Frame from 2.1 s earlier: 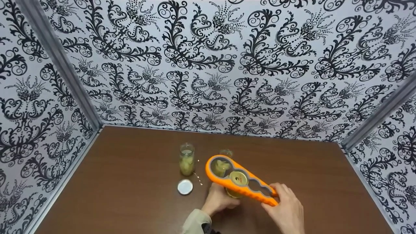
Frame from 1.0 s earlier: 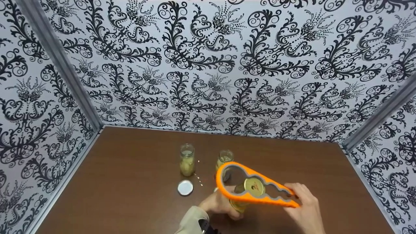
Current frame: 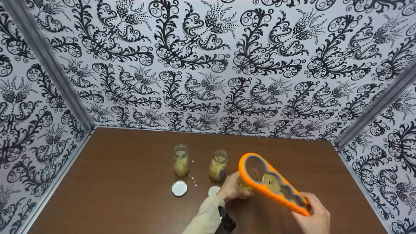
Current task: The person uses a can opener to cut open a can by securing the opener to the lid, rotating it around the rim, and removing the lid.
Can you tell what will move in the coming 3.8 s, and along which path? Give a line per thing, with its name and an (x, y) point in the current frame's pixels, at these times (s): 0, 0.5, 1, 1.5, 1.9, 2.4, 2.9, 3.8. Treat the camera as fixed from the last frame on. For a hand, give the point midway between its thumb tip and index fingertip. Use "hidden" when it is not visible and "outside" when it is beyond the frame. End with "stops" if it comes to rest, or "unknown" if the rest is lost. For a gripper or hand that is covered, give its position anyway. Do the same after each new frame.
orange jar opener: (274, 185) (274, 184) (273, 185) (272, 187) (271, 189) (264, 192) (258, 194) (233, 198)
glass jar of dark yellow fruit: (248, 181) (248, 169) stops
gold jar lid with white underside: (272, 183) (272, 182) (272, 183) (271, 185) (269, 187) (262, 191) (255, 193) (231, 197)
left hand: (252, 189) (250, 175) (249, 170) (247, 171) (246, 179) (241, 186) (234, 185) (225, 190)
right hand: (295, 203) (295, 203) (295, 206) (292, 208) (291, 210) (284, 213) (277, 214) (256, 213)

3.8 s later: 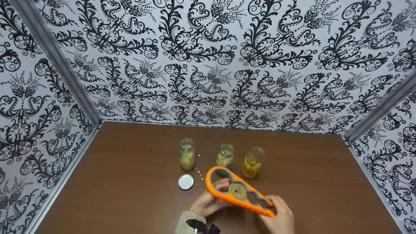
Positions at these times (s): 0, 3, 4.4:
orange jar opener: (240, 192) (267, 188) (259, 204)
gold jar lid with white underside: (237, 191) hidden (249, 189)
left hand: (232, 184) (254, 193) (209, 182)
right hand: (263, 207) (290, 207) (282, 219)

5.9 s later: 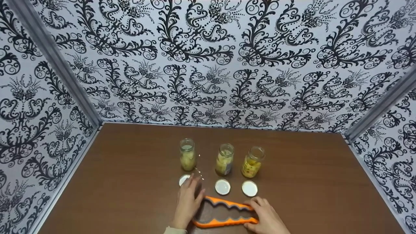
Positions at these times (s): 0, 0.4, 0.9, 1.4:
right hand: (243, 216) (248, 195) (252, 189) unknown

